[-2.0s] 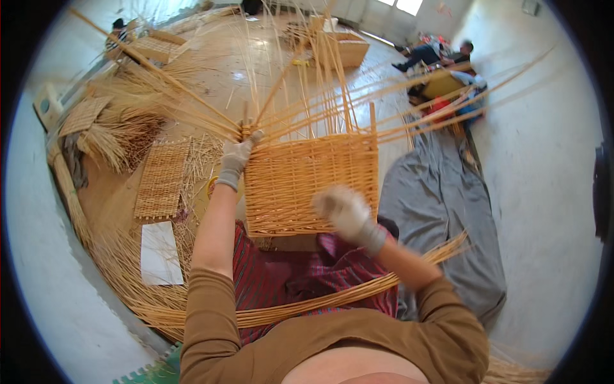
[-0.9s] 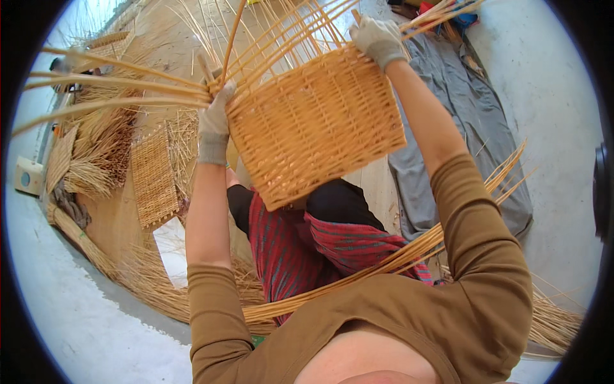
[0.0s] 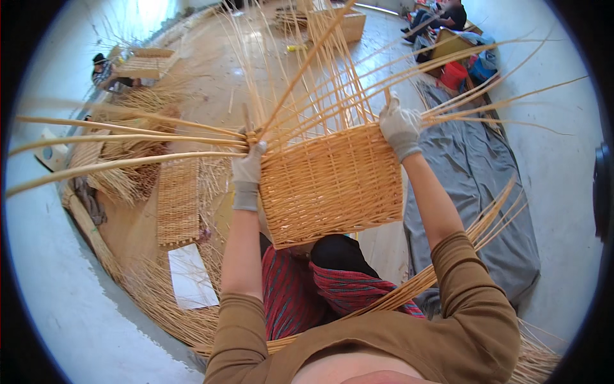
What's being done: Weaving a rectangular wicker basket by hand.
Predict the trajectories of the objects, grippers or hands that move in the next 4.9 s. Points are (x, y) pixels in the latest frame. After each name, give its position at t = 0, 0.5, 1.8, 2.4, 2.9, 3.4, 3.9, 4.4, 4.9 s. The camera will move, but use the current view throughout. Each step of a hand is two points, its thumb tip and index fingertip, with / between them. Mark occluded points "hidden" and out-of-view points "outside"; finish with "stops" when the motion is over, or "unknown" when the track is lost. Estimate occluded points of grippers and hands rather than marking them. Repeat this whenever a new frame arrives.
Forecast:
rectangular wicker basket: (331, 184) (320, 179) (323, 173) (323, 173) (323, 173) (323, 173) (320, 174) (303, 159) (305, 169)
bundle of spare wicker rods: (403, 293) (403, 293) (389, 311) (413, 314) (431, 294) (406, 320) (376, 337) stops
left hand: (262, 143)/(251, 136) (296, 147)/(292, 128) (369, 317)/(357, 297) (371, 315)/(366, 302) (367, 317)/(363, 308) (361, 314)/(358, 309) (285, 204)/(291, 208) (270, 186)/(274, 189) (277, 204)/(283, 208)
right hand: (387, 108)/(395, 96) (300, 148)/(304, 133) (291, 285)/(282, 278) (300, 292)/(281, 285) (278, 293)/(269, 289) (257, 320)/(240, 313) (357, 252)/(363, 234) (350, 221)/(347, 218) (439, 210)/(452, 200)

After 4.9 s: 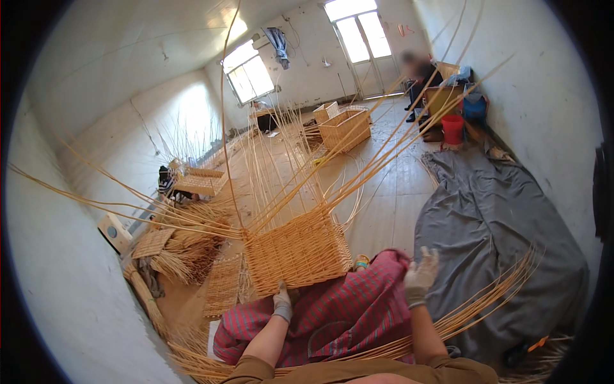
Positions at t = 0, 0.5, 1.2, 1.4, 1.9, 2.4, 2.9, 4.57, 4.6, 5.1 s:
rectangular wicker basket: (296, 252) (299, 279) (309, 277) (308, 282) (300, 284) (291, 279) (296, 281) (293, 277) (292, 278) (300, 280)
left hand: (281, 280)/(290, 285) (301, 315)/(305, 325) (275, 284)/(262, 278) (277, 290)/(261, 281) (280, 301)/(267, 291) (260, 298)/(260, 297) (257, 303)/(260, 301) (290, 286)/(286, 282) (290, 286)/(286, 281) (280, 276)/(285, 285)
right hand: (415, 263)/(426, 249) (324, 307)/(322, 303) (209, 269)/(209, 244) (186, 326)/(173, 320) (247, 343)/(233, 332) (282, 261)/(277, 263) (262, 264)/(262, 267) (252, 259)/(247, 248) (255, 263)/(249, 251) (320, 276)/(319, 278)

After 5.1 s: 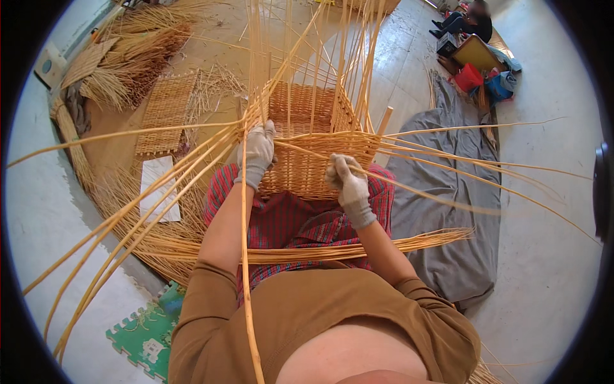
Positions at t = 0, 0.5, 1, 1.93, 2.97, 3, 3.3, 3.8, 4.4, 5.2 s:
left hand: (273, 123)/(271, 136) (282, 130)/(279, 139) (287, 128)/(278, 137) (316, 128)/(314, 134) (357, 131)/(354, 134) (358, 133)/(355, 135) (367, 149)/(377, 120) (358, 157)/(373, 127) (320, 114)/(325, 117) (227, 162)/(223, 163)
right hand: (341, 151)/(335, 149) (300, 86)/(303, 70) (362, 129)/(354, 128) (348, 85)/(360, 62) (391, 108)/(397, 96) (388, 114)/(392, 105) (403, 133)/(411, 134) (404, 159)/(409, 154) (362, 136)/(376, 126) (289, 175)/(286, 160)

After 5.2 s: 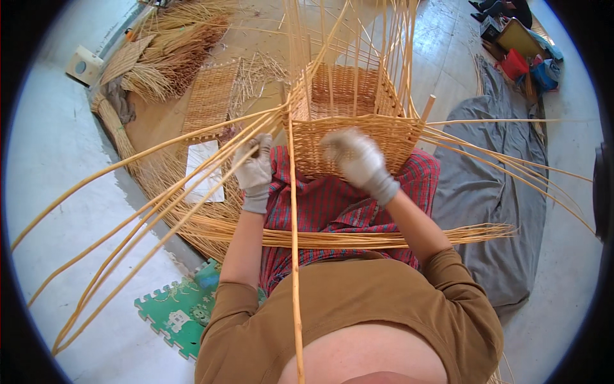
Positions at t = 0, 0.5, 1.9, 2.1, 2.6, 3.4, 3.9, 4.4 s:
left hand: (268, 143)/(264, 143) (281, 120)/(271, 97) (306, 115)/(286, 115) (306, 118)/(283, 113) (343, 124)/(336, 119) (350, 109)/(328, 100) (379, 111)/(371, 117) (358, 142)/(356, 129)
right hand: (329, 156)/(326, 140) (289, 241)/(298, 231) (300, 60)/(307, 33) (336, 70)/(349, 45) (406, 136)/(407, 131) (408, 127)/(395, 131) (395, 69)/(398, 47) (426, 141)/(418, 150)

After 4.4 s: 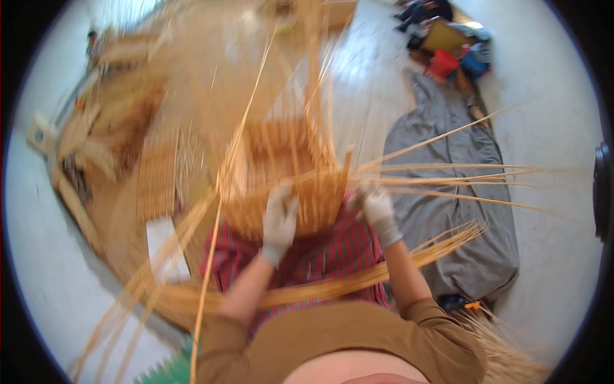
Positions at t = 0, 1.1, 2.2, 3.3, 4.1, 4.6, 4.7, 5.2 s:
left hand: (294, 202)/(289, 189) (237, 225)/(227, 209) (226, 219)/(216, 201) (253, 189)/(253, 197) (257, 174)/(250, 165) (291, 170)/(286, 183) (291, 172)/(286, 182) (329, 162)/(329, 166)
right hand: (361, 182)/(354, 192) (241, 188)/(245, 171) (207, 128)/(213, 111) (268, 163)/(272, 143) (339, 159)/(343, 155) (339, 162)/(338, 149) (342, 178)/(337, 170) (359, 121)/(365, 102)

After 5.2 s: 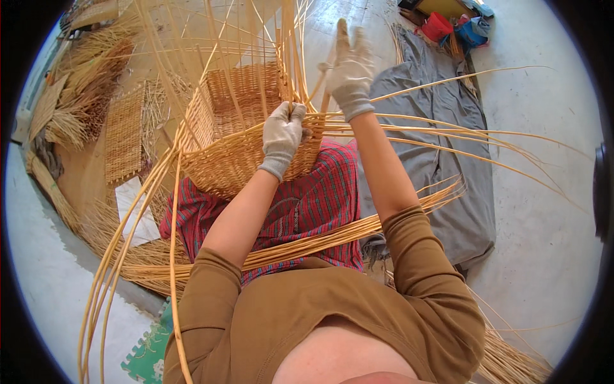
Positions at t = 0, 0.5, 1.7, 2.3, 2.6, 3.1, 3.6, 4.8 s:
rectangular wicker basket: (249, 130) (245, 139) (230, 131) (234, 126) (236, 133) (245, 132) (241, 131) (251, 130)
left hand: (304, 108)/(304, 113) (167, 185)/(164, 182) (211, 156)/(189, 139) (204, 144)/(187, 137) (205, 148)/(185, 136) (237, 131)/(226, 130) (233, 126)/(237, 132) (282, 112)/(279, 116)
right hand: (341, 65)/(350, 45) (245, 154)/(237, 140) (270, 126)/(272, 118) (183, 67)/(186, 44) (249, 118)/(261, 91) (292, 135)/(294, 129) (228, 75)/(220, 40) (289, 80)/(307, 46)

